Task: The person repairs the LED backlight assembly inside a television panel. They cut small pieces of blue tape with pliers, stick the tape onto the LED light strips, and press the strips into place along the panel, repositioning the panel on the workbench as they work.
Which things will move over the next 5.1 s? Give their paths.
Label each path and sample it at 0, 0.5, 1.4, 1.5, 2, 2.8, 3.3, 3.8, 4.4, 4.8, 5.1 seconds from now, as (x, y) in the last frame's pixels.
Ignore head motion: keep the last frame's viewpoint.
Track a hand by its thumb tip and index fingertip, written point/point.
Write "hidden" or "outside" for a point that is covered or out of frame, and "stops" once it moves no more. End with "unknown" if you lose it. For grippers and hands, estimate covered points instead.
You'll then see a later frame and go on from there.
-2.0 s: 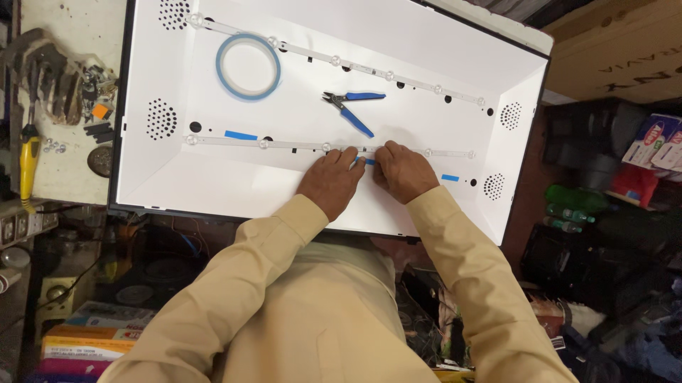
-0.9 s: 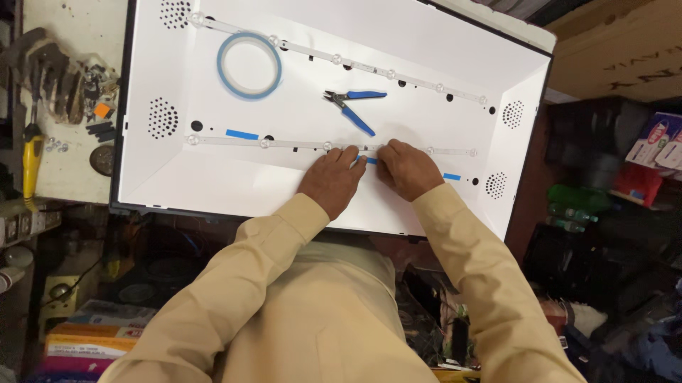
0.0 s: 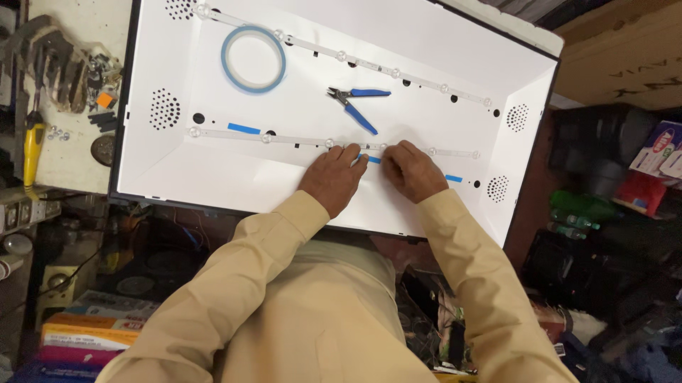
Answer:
left hand: (356, 176)/(366, 157) (354, 181)/(365, 159) (352, 207)/(352, 187) (352, 204)/(354, 185) (349, 202)/(350, 191) (361, 199)/(359, 195) (283, 212)/(284, 209) (267, 171)/(274, 168) (276, 245)/(285, 241) (277, 241)/(286, 234) (282, 245)/(290, 240)
right hand: (387, 163)/(389, 159) (388, 168)/(389, 162) (405, 150)/(407, 145) (403, 160)/(402, 152) (387, 166)/(393, 164) (400, 179)/(407, 181) (306, 224)/(306, 221) (265, 191)/(272, 184) (285, 255)/(284, 247) (263, 239)/(269, 231) (272, 227)/(271, 219)

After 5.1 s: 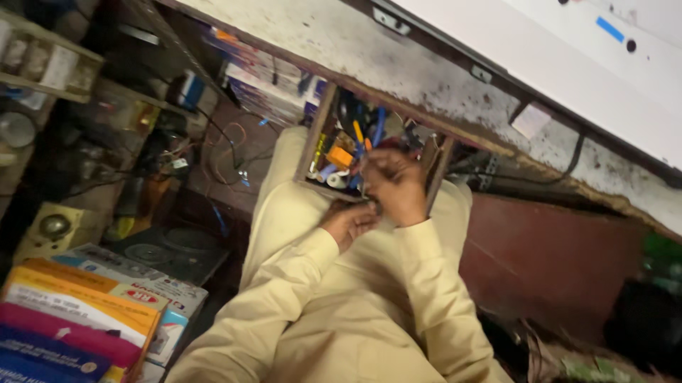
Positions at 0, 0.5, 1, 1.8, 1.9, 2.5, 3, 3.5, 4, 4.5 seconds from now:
small yellow screwdriver: hidden (392, 207) (471, 180) outside outside outside outside outside outside outside
left hand: (377, 197)/(384, 195) (376, 216)/(381, 201) (385, 207)/(395, 201) (418, 148)/(407, 151) (414, 183)/(402, 185) (671, 22)/outside (651, 21)/(643, 16) (652, 19)/(643, 19) (643, 24)/(627, 32) (640, 26)/(627, 35)
right hand: (368, 167)/(367, 156) (401, 214)/(395, 202) (376, 205)/(372, 192) outside outside outside outside outside outside outside

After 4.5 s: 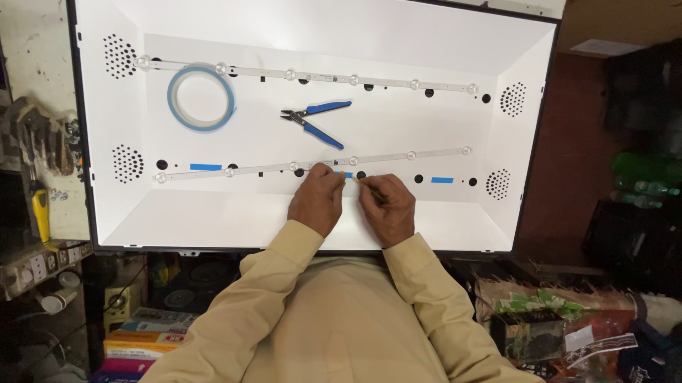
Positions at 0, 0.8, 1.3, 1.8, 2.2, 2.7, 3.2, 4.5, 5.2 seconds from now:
small yellow screwdriver: (370, 189) (372, 189) (369, 188) (385, 186) (387, 184) (386, 183) (386, 182) (335, 178) (252, 171)
left hand: (343, 181)/(342, 184) (342, 183)/(340, 177) (344, 178)/(347, 166) (343, 184)/(345, 180) (343, 184)/(345, 179) (338, 180)/(347, 166) (345, 183)/(347, 175) (149, 319)/(143, 294) (215, 164)/(213, 160)
right hand: (364, 188)/(365, 181) (365, 186)/(365, 179) (363, 188)/(363, 180) (377, 181)/(380, 178) (380, 177)/(381, 174) (379, 174)/(380, 171) (378, 175)/(379, 171) (329, 180)/(322, 168) (242, 171)/(238, 161)

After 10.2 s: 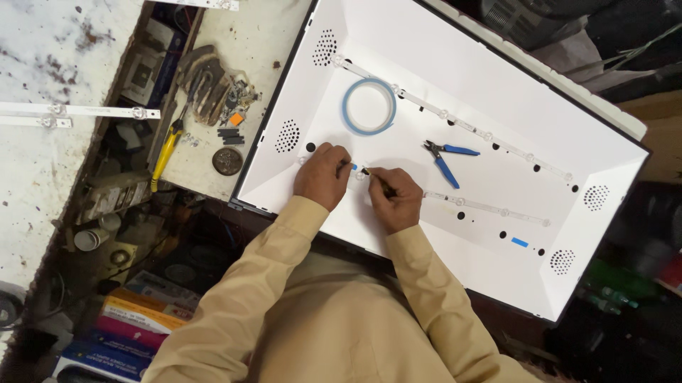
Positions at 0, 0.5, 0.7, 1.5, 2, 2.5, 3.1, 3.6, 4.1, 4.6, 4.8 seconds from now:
small yellow screwdriver: (380, 182) (390, 171) (391, 174) (389, 172) (387, 171) (372, 182) (371, 181) (371, 181) (371, 183) (389, 171) (392, 169)
left hand: (353, 161)/(350, 155) (358, 173)/(355, 170) (362, 175)/(357, 172) (357, 174)/(364, 167) (342, 168)/(346, 160) (352, 164)/(354, 160) (350, 163)/(352, 160) (350, 163)/(353, 159) (350, 165)/(355, 159) (350, 171)/(353, 168) (355, 172)/(357, 167)
right hand: (371, 176)/(369, 167) (385, 164)/(383, 158) (385, 165)/(382, 159) (384, 161)/(380, 157) (380, 162)/(378, 157) (364, 179)/(364, 169) (363, 179)/(362, 169) (361, 178)/(360, 168) (361, 182)/(360, 171) (386, 166)/(385, 162) (390, 161)/(389, 156)

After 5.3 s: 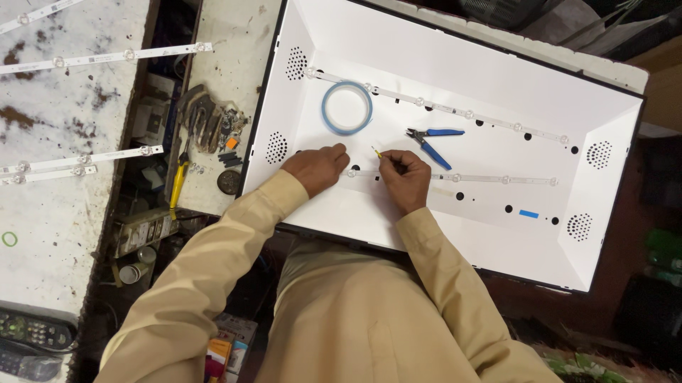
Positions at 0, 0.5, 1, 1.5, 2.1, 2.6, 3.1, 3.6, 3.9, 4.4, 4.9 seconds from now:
small yellow screwdriver: (383, 157) (387, 156) (565, 222) (549, 234) (541, 232) stops
left hand: (348, 162)/(348, 158) (258, 148)/(251, 134) (229, 296)/(240, 268) (444, 270)/(455, 261) (523, 228)/(538, 214) (505, 224)/(530, 213) stops
right hand: (378, 149)/(377, 145) (386, 150)/(382, 147) (564, 221)/(564, 214) (543, 229)/(543, 222) (536, 227)/(536, 219) stops

